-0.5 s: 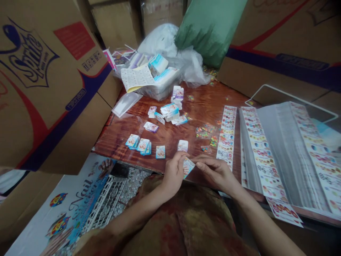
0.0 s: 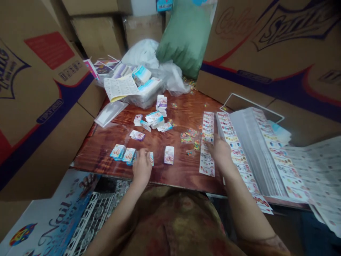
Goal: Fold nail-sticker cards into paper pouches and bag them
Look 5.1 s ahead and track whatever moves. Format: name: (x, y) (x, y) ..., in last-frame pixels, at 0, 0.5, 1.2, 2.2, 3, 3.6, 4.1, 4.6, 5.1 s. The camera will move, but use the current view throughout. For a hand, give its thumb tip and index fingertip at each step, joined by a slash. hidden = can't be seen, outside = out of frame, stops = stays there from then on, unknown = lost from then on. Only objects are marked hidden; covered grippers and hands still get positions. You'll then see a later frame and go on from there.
nail-sticker card strip: (236, 151) (229, 137) (198, 135) (199, 164) (194, 164) (198, 159) (198, 157) (182, 169) (162, 159)
purple and white folded card stack: (169, 155) (169, 155) (169, 155) (169, 155) (169, 155) (169, 151) (173, 152) (172, 134) (172, 134)
left hand: (148, 153)/(148, 152) (153, 155)/(147, 151) (198, 139)/(201, 138) (194, 155)/(193, 157) (192, 167)/(188, 170) (176, 157)/(170, 154) (174, 158)/(172, 148) (141, 130)/(140, 127) (140, 125)/(144, 118)
right hand: (208, 139)/(213, 134) (224, 138)/(235, 134) (198, 147)/(207, 132) (193, 164)/(191, 154) (198, 160)/(194, 155) (199, 160)/(196, 159) (199, 158)/(197, 156) (184, 169)/(182, 171) (166, 156)/(166, 161)

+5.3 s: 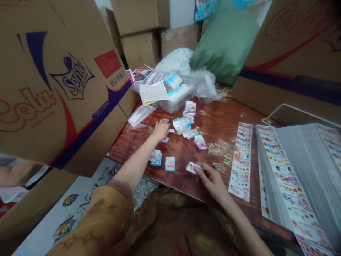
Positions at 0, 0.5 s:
nail-sticker card strip: (193, 168) (204, 158)
small white and blue paper pouch: (170, 130) (188, 153)
left hand: (167, 132)/(170, 127) (185, 158)/(181, 156)
right hand: (195, 168)/(193, 170) (205, 159)/(203, 158)

